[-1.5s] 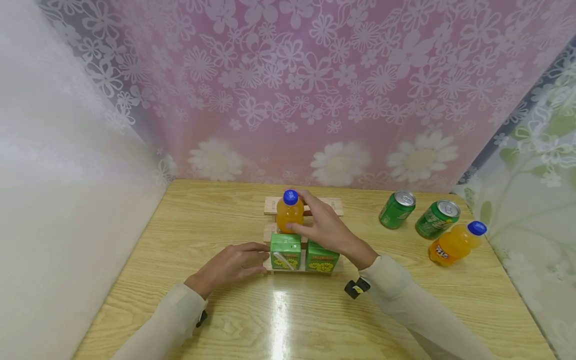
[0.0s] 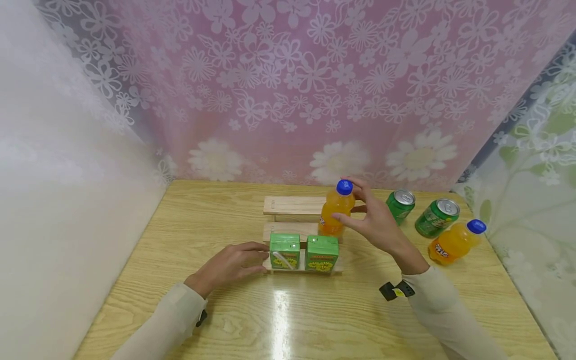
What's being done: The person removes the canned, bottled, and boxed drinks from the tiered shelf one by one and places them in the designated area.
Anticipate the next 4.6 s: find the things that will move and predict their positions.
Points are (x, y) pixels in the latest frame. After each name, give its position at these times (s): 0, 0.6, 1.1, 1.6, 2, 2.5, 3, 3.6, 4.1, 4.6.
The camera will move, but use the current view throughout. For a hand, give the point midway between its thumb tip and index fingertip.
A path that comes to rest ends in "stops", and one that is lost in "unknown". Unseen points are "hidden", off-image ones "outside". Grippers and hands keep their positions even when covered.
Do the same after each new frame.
orange soda bottle with blue cap: (337, 207) (374, 212) (393, 215) (402, 219) (407, 223) stops
right hand: (344, 197) (382, 200) (403, 204) (412, 206) (417, 209) (419, 212) (418, 214) (419, 212) (420, 207) (417, 200)

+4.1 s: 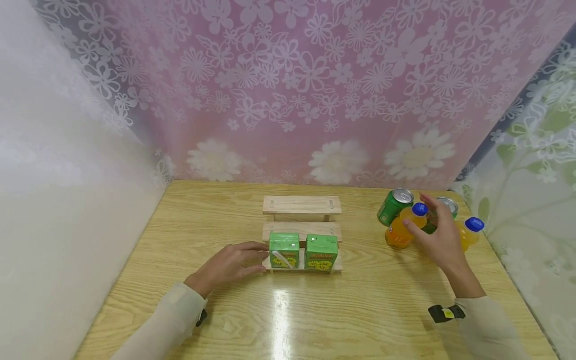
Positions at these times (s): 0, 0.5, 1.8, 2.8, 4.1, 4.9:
green drink carton: (321, 252) (321, 252) (321, 252) (322, 252) (371, 247) (406, 250)
right hand: (418, 206) (415, 199) (347, 233) (328, 249) (381, 245) (417, 247)

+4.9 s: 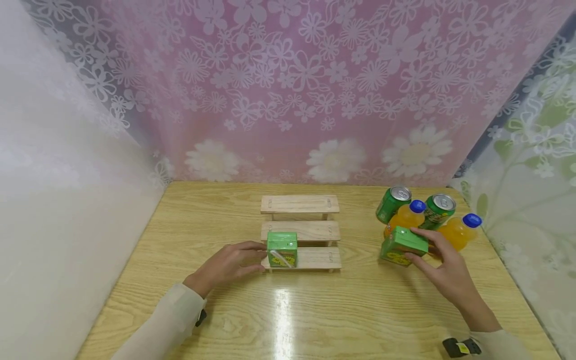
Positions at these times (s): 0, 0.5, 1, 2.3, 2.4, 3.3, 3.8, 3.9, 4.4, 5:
right hand: (415, 244) (419, 246) (418, 248) (408, 236) (402, 234) (357, 231) (338, 232) (335, 233) (318, 236) (296, 244)

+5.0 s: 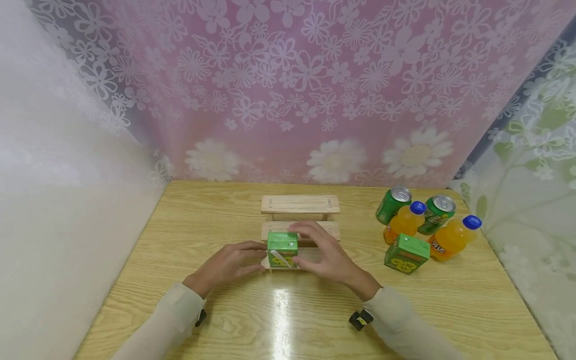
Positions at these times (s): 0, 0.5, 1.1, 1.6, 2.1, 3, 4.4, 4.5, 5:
green drink carton with straw: (283, 250) (283, 250) (285, 249) (303, 247) (318, 246) (344, 247) (382, 258) (384, 259) (403, 266)
right hand: (297, 244) (288, 248) (291, 246) (309, 244) (325, 243) (352, 244) (391, 256) (394, 258) (415, 265)

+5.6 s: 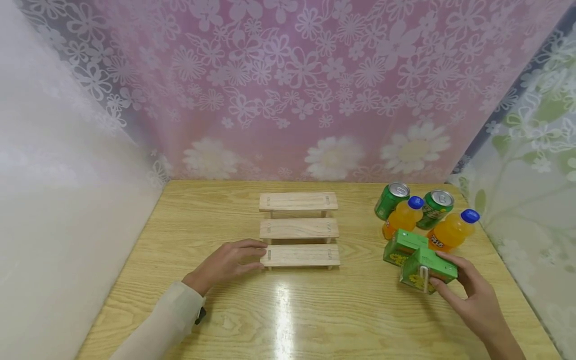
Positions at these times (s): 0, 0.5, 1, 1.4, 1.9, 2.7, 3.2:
green drink carton with straw: (428, 271) (452, 274) (451, 266) (450, 264) (451, 263) (446, 265) (446, 265)
right hand: (441, 268) (465, 269) (465, 261) (465, 260) (465, 258) (469, 234) (431, 220)

